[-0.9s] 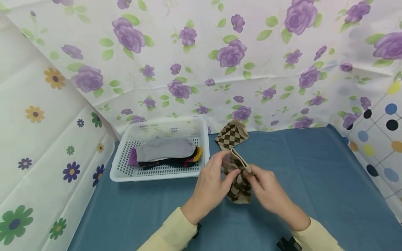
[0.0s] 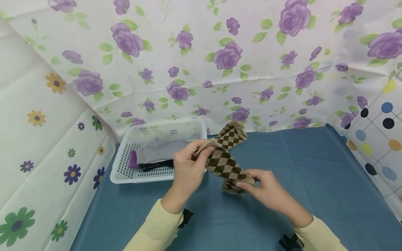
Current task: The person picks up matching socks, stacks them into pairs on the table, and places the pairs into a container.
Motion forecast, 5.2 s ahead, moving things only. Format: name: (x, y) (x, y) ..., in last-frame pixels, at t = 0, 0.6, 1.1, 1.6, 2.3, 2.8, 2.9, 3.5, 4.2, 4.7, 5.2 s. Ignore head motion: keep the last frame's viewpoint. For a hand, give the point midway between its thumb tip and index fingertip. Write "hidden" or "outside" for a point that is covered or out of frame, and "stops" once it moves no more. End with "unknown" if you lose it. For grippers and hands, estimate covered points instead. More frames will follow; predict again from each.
brown and beige argyle sock: (226, 167) (243, 161) (231, 171) (226, 162) (235, 178) (238, 188) (238, 188) (238, 190) (237, 189) (234, 191) (234, 191)
left hand: (212, 146) (198, 151) (187, 149) (177, 156) (197, 184) (200, 189) (200, 191) (197, 193) (201, 194) (200, 193) (196, 192)
right hand: (240, 183) (261, 159) (251, 182) (258, 168) (267, 170) (268, 179) (268, 180) (272, 180) (266, 185) (242, 142) (216, 143)

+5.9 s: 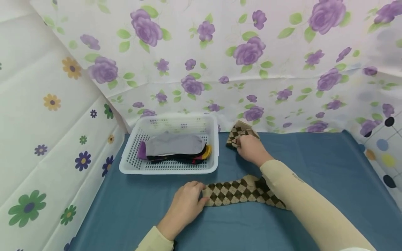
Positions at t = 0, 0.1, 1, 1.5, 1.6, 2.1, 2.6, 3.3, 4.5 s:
brown and beige argyle sock: (241, 133) (239, 134) (241, 158) (231, 171) (231, 171) (235, 164) (245, 162) (243, 149) (242, 166)
left hand: (206, 192) (207, 191) (228, 162) (228, 163) (225, 161) (226, 162) (229, 162) (217, 158) (190, 162)
right hand: (236, 147) (237, 143) (247, 145) (236, 163) (238, 165) (237, 170) (242, 155) (261, 146) (277, 164)

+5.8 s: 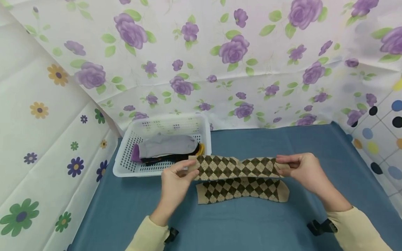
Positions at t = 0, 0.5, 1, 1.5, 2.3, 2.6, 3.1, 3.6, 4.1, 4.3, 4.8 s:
brown and beige argyle sock: (239, 168) (242, 184) (241, 185) (241, 186) (242, 186) (242, 187) (242, 186) (242, 187) (243, 188) (242, 186) (241, 181)
left hand: (196, 165) (205, 184) (201, 189) (204, 189) (207, 194) (207, 193) (206, 186) (206, 188) (204, 191) (203, 188) (198, 184)
right hand: (272, 164) (274, 180) (272, 178) (267, 182) (268, 190) (268, 189) (270, 188) (269, 191) (271, 196) (270, 196) (272, 188)

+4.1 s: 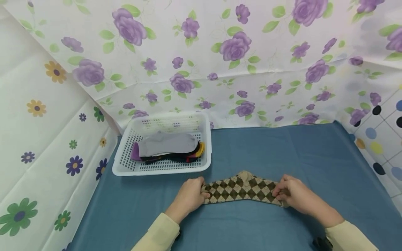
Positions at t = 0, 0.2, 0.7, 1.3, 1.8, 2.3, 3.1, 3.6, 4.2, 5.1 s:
brown and beige argyle sock: (243, 188) (242, 185) (241, 181) (233, 176) (225, 171) (204, 153) (168, 134) (165, 136) (166, 141) (164, 141)
left hand: (204, 191) (203, 188) (198, 183) (189, 171) (178, 167) (157, 154) (129, 137) (129, 141) (133, 147) (131, 142)
right hand: (271, 195) (270, 195) (273, 188) (270, 187) (262, 178) (246, 155) (202, 136) (194, 136) stops

